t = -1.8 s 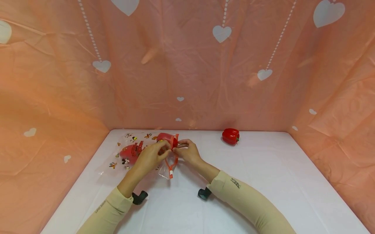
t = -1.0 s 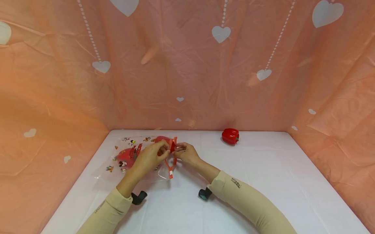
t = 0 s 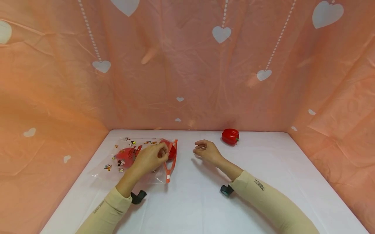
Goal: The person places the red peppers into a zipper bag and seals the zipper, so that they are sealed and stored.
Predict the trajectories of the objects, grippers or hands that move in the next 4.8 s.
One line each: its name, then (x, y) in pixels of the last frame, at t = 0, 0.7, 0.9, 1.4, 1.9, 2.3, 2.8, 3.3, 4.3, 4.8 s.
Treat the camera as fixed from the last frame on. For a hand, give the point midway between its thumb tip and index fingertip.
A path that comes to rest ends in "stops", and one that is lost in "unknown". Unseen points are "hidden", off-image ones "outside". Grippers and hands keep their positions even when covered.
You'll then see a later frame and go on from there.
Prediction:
red bell pepper: (230, 136) (230, 136) (230, 136) (230, 136) (230, 136) (230, 137) (224, 139) (213, 142) (194, 151) (186, 157)
right hand: (192, 148) (218, 139) (225, 135) (232, 133) (232, 136) (231, 136) (226, 138) (215, 141) (197, 151) (189, 157)

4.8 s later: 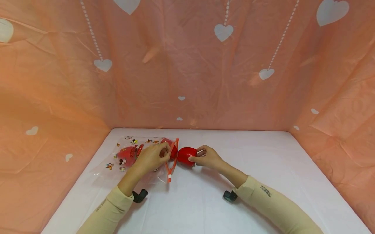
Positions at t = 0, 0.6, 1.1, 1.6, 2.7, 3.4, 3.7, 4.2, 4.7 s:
red bell pepper: (187, 156) (184, 158) (182, 157) (181, 155) (174, 152) (170, 150) (169, 149) stops
right hand: (191, 156) (188, 157) (187, 157) (184, 155) (178, 152) (175, 154) (174, 153) (173, 153) (179, 160)

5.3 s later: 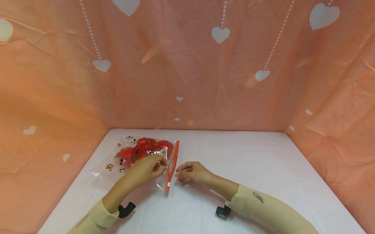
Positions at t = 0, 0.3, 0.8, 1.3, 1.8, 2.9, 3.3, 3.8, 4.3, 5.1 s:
left hand: (163, 169) (161, 176) (158, 186) (158, 197) (158, 201) (160, 193) (159, 191) (160, 190) (159, 190) (156, 192)
right hand: (175, 175) (173, 181) (169, 185) (167, 186) (166, 186) (163, 185) (162, 185) (161, 185) (160, 185) (164, 180)

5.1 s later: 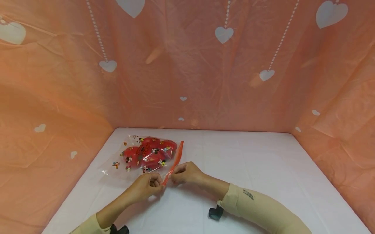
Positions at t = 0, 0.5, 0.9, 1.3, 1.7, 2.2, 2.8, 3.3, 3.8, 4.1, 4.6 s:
clear printed zipper bag: (146, 159) (147, 159) (148, 158) (150, 157) (150, 158) (151, 157) (151, 157) (151, 158) (151, 158) (152, 158) (156, 158)
right hand: (168, 178) (170, 172) (173, 168) (176, 164) (178, 162) (177, 161) (178, 160) (179, 160) (176, 163) (177, 162) (182, 159)

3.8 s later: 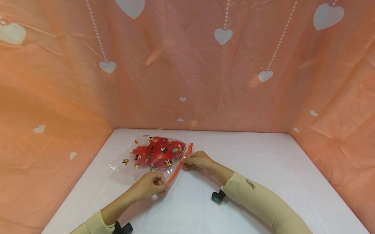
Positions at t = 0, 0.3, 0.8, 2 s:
clear printed zipper bag: (155, 157) (156, 156) (160, 157) (163, 156)
right hand: (179, 162) (180, 161) (185, 159) (192, 149)

